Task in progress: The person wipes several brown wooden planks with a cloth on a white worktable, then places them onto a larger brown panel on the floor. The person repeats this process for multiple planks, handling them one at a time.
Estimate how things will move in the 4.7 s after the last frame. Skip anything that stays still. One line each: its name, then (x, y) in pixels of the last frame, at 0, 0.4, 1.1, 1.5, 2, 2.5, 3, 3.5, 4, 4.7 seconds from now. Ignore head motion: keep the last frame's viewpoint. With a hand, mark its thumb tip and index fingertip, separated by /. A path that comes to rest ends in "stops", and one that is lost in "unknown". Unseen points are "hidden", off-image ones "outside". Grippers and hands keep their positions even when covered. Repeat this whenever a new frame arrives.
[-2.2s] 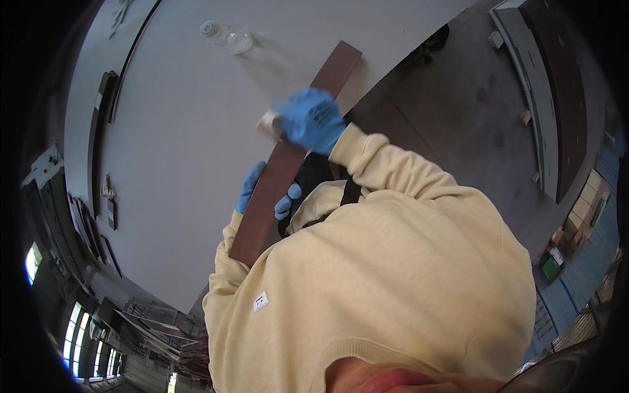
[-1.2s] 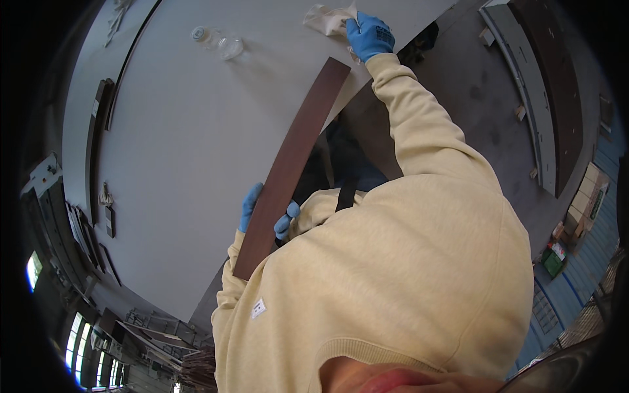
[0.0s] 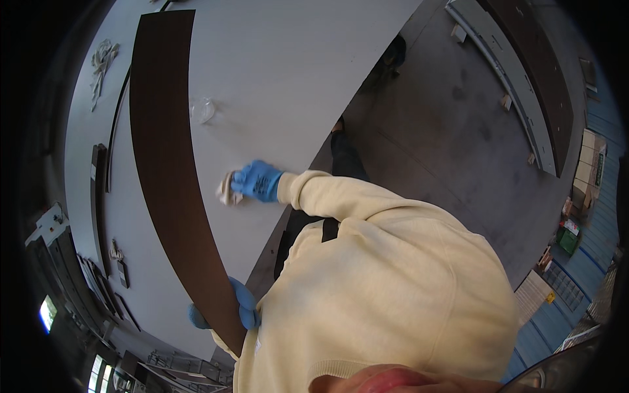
brown wooden plank: (169, 182) (235, 76) (260, 6) outside outside (471, 44) (427, 57) (376, 71) stops
off-white cloth: (229, 189) (446, 16) (453, 6) outside (297, 13) stops
left hand: (195, 303)/(243, 304) (205, 195)/(283, 205) (242, 52)/(307, 69) (273, 8)/(329, 19) (341, 13)/(397, 24) (434, 34)/(473, 57) (401, 55)/(441, 62) (361, 66)/(396, 61) (356, 67)/(394, 63) (356, 68)/(392, 60)
right hand: (245, 176)/(240, 175) (455, 16)/(452, 20) (450, 16)/(449, 23) outside outside (524, 23)/(522, 22) (444, 9)/(436, 6) (393, 13)/(392, 13) stops

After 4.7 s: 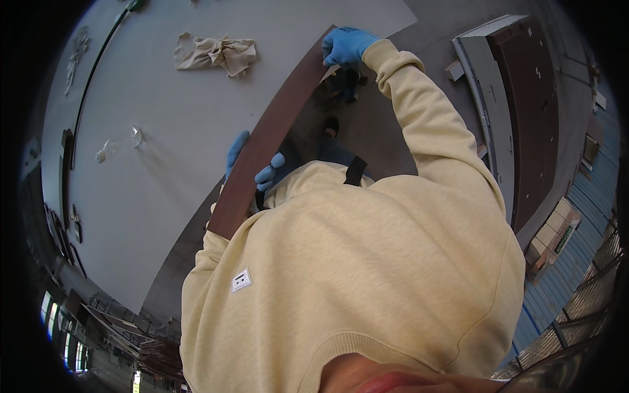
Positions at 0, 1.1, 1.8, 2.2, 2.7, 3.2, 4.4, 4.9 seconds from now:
brown wooden plank: (266, 134) (268, 134) (268, 133) (269, 134) (268, 135) (261, 138) (264, 97) (248, 90)
off-white cloth: (215, 54) (215, 54) (215, 54) (215, 54) (215, 54) (215, 54) (207, 58) (288, 65)
left hand: (242, 133)/(279, 131) (242, 133)/(280, 133) (243, 133)/(280, 132) (243, 133)/(280, 132) (241, 134)/(279, 132) (236, 134)/(270, 131) (207, 146)/(200, 133) (268, 65)/(272, 52)
right hand: (327, 62)/(331, 58) (314, 85)/(316, 78) (315, 82)/(319, 78) (317, 78)/(322, 72) (310, 81)/(314, 74) (282, 117)/(277, 78) (233, 54)/(233, 41) (305, 69)/(299, 61)

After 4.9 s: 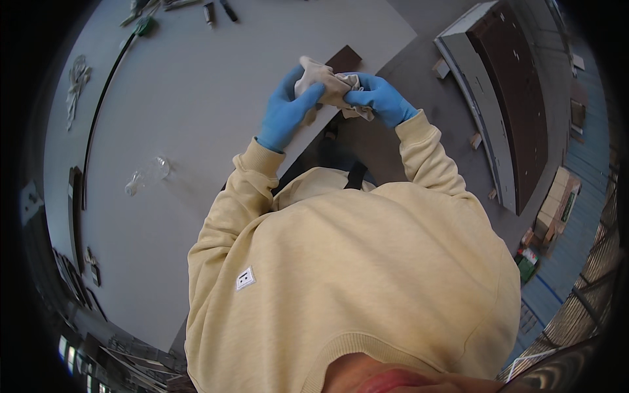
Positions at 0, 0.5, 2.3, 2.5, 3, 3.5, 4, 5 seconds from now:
off-white cloth: (332, 88) (420, 114) (436, 91) (443, 88) (454, 92) (420, 89) (343, 114) (327, 88)
small clear plastic bottle: (149, 174) (149, 174) (149, 174) (149, 174) (149, 174) (149, 174) (149, 174) (293, 147)
left hand: (316, 89)/(310, 77) (403, 102)/(401, 105) (397, 75)/(378, 64) (389, 121)/(387, 108) (400, 89)/(397, 83) (411, 92)/(403, 88) (307, 137)/(295, 121) (307, 146)/(298, 130)
right hand: (347, 92)/(336, 84) (436, 115)/(425, 103) (445, 94)/(438, 90) (443, 83)/(436, 83) (448, 92)/(443, 91) (419, 95)/(417, 85) (351, 107)/(345, 100) (332, 87)/(328, 85)

